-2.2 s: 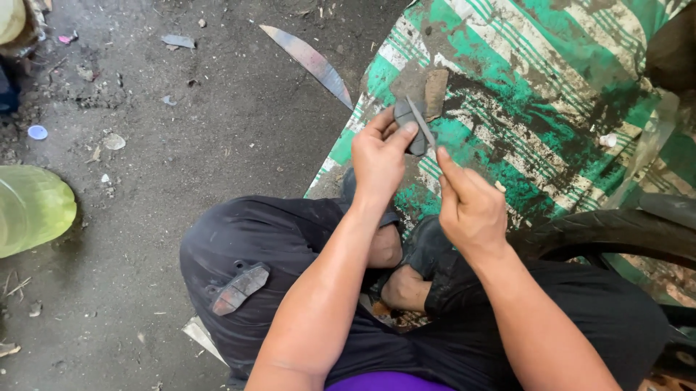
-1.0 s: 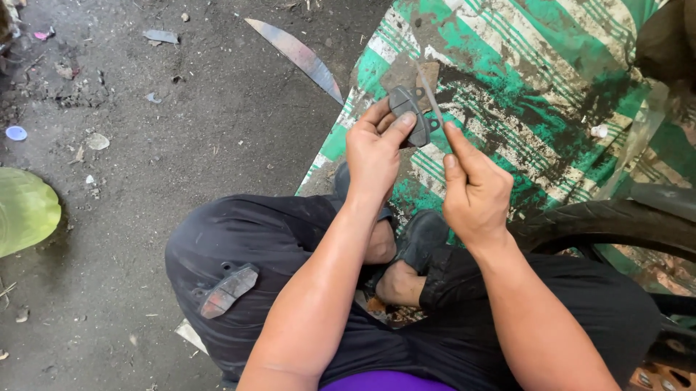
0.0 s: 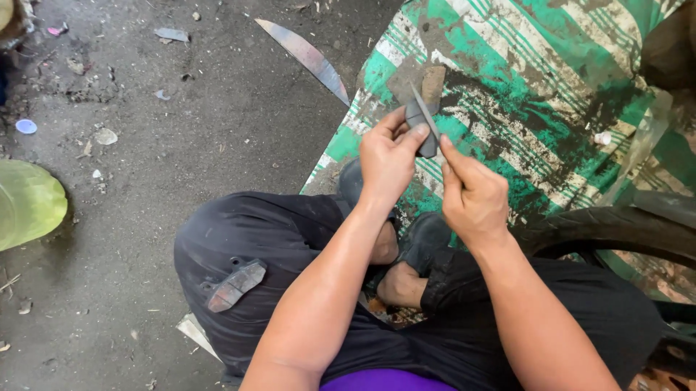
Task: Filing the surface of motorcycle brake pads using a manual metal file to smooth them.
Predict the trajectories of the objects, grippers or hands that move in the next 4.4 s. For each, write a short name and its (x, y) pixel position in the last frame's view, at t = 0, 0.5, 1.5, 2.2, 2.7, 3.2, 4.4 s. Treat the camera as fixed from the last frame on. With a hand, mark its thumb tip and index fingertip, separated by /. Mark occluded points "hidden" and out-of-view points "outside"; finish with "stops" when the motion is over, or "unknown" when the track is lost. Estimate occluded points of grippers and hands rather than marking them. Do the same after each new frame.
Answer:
metal file with black and yellow handle: (432, 125) (476, 107) (510, 98) (463, 106) (441, 114) (421, 121) (423, 126)
dark gray brake pad: (422, 128) (427, 129) (411, 117) (411, 115) (410, 112) (398, 108) (397, 109)
left hand: (422, 130)/(412, 110) (428, 132)/(418, 110) (402, 126)/(420, 130) (402, 125)/(410, 117) (411, 116)/(395, 96) (403, 115)/(384, 97) (405, 117)/(384, 95)
right hand: (449, 166)/(440, 141) (489, 148)/(479, 113) (490, 153)/(509, 110) (469, 154)/(467, 127) (461, 165)/(453, 128) (443, 169)/(432, 139) (445, 179)/(434, 150)

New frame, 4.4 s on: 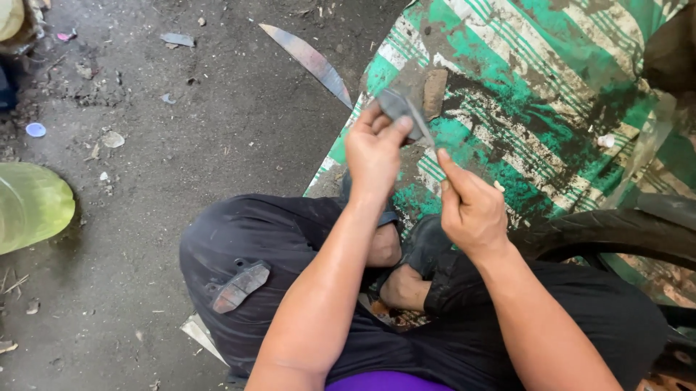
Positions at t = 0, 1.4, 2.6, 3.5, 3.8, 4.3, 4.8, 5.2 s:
metal file with black and yellow handle: (426, 130) (453, 125) (425, 128) (480, 137) (496, 119) (465, 131) (439, 127) (438, 123)
dark gray brake pad: (400, 113) (418, 117) (410, 125) (399, 109) (413, 111) (412, 110) (428, 127) (428, 129)
left hand: (408, 121)/(388, 100) (422, 124)/(405, 104) (416, 133)/(399, 111) (404, 117)/(384, 93) (415, 120)/(400, 95) (414, 120)/(396, 96) (430, 136)/(416, 110) (429, 138)/(416, 111)
right hand: (448, 182)/(437, 153) (474, 172)/(462, 137) (442, 169)/(432, 142) (489, 190)/(492, 155) (504, 174)/(504, 138) (489, 178)/(477, 145) (460, 167)/(449, 137) (456, 164)/(446, 135)

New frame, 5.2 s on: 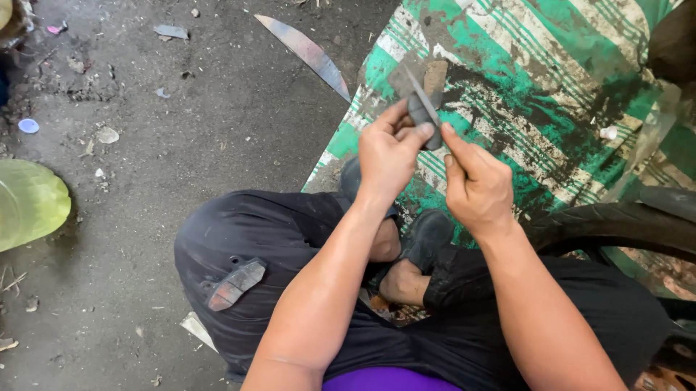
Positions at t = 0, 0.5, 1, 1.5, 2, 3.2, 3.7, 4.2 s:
metal file with black and yellow handle: (433, 114) (434, 124) (470, 95) (422, 122) (517, 110) (374, 201) (429, 170) (494, 155)
dark gray brake pad: (424, 121) (417, 113) (405, 111) (404, 110) (407, 115) (240, 240) (274, 237) (290, 292)
dark gray brake pad: (236, 285) (236, 285) (236, 285) (236, 285) (236, 285) (314, 295) (363, 268) (409, 255)
left hand: (426, 130)/(412, 102) (419, 123)/(406, 94) (401, 115)/(408, 109) (392, 121)/(414, 121) (395, 120)/(416, 124) (238, 265)/(215, 225) (264, 264)/(233, 217) (267, 301)/(243, 265)
right hand: (452, 155)/(442, 126) (451, 166)/(443, 136) (481, 147)/(479, 112) (443, 155)/(433, 123) (511, 139)/(527, 94) (342, 268)/(372, 246) (384, 227)/(415, 206) (447, 205)/(471, 188)

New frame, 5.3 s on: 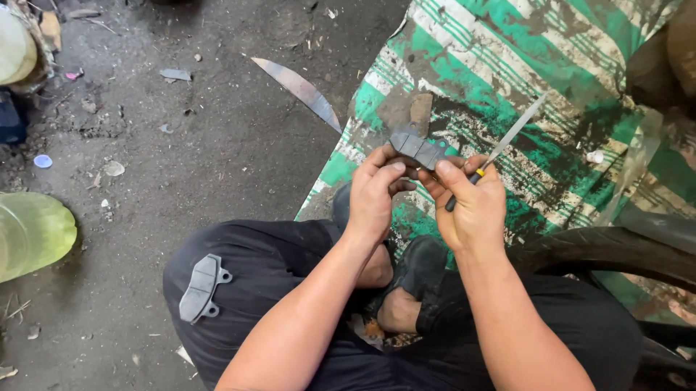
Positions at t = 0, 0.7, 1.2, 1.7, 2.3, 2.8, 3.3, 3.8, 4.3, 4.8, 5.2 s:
metal file with black and yellow handle: (502, 143) (495, 142) (504, 144) (519, 148) (523, 148) (506, 142) (402, 154) (403, 151) (392, 152) (378, 154) (381, 148)
dark gray brake pad: (420, 149) (407, 153) (407, 156) (406, 159) (407, 162) (396, 154) (346, 127) (352, 129) (356, 130) (356, 134) (367, 143)
left hand: (402, 162)/(407, 160) (402, 175)/(401, 159) (407, 176)/(403, 153) (410, 171)/(406, 158) (408, 171)/(401, 150) (406, 159)/(389, 131) (357, 139)/(324, 102) (360, 141)/(334, 109) (364, 141)/(335, 108) (365, 143)/(338, 113) (377, 153)/(350, 122)
right hand: (445, 167)/(469, 171) (439, 170)/(465, 175) (438, 172)/(470, 178) (438, 180)/(476, 188) (441, 177)/(478, 188) (436, 172)/(466, 182) (412, 200)/(406, 167) (420, 191)/(411, 160) (411, 189)/(400, 164) (395, 194)/(389, 172) (397, 184)/(389, 165)

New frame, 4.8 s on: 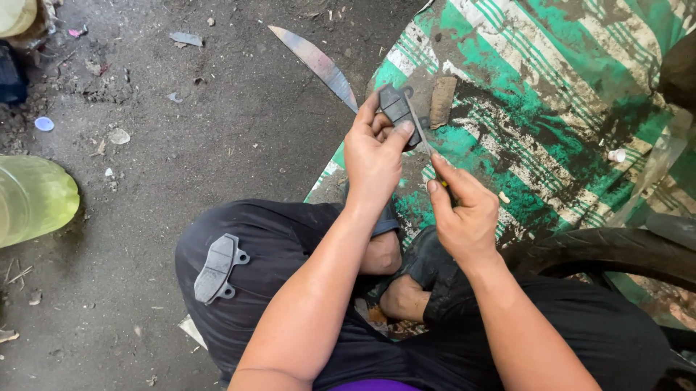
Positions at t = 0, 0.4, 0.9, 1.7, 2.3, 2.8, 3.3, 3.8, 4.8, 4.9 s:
metal file with black and yellow handle: (422, 138) (426, 132) (422, 140) (441, 136) (438, 136) (435, 132) (435, 142) (430, 137) (431, 140) (432, 143)
dark gray brake pad: (398, 115) (410, 125) (394, 114) (421, 123) (414, 118) (420, 133) (416, 128) (411, 126) (408, 119) (407, 120)
left hand: (405, 125)/(379, 91) (415, 138)/(391, 101) (402, 125)/(376, 91) (424, 138)/(405, 99) (416, 131)/(399, 93) (422, 145)/(405, 108) (418, 139)/(401, 103) (415, 138)/(395, 103) (413, 130)/(387, 99) (412, 132)/(388, 100)
right hand: (435, 182)/(432, 157) (438, 171)/(433, 150) (433, 182)/(428, 161) (451, 172)/(445, 152) (450, 175)/(444, 155) (443, 166)/(439, 145) (448, 178)/(441, 157) (440, 173)/(434, 152) (441, 176)/(435, 158) (442, 179)/(436, 160)

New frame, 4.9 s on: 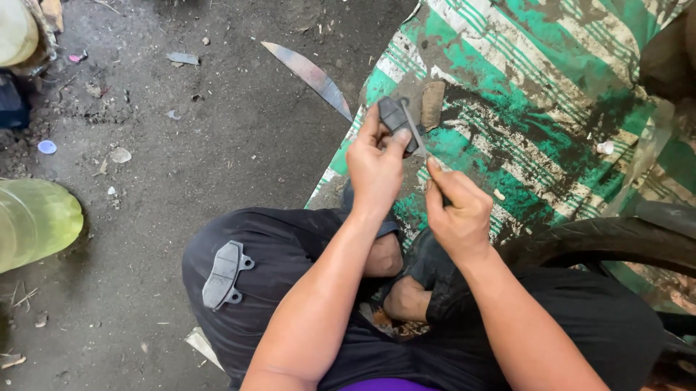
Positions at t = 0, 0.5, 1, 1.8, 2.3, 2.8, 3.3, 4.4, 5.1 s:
metal file with black and yellow handle: (421, 144) (420, 138) (422, 145) (459, 144) (480, 150) (453, 123) (423, 134) (423, 145) (420, 141)
left hand: (402, 135)/(378, 106) (407, 138)/(382, 108) (402, 137)/(384, 107) (397, 130)/(412, 140) (397, 132)/(411, 141) (402, 134)/(388, 118) (398, 123)/(384, 104) (405, 130)/(391, 111) (405, 136)/(392, 112)
right hand: (433, 179)/(426, 161) (432, 169)/(423, 150) (434, 176)/(427, 160) (464, 166)/(459, 133) (477, 166)/(498, 124) (460, 168)/(458, 130) (440, 178)/(433, 149) (440, 184)/(430, 159) (436, 179)/(426, 154)

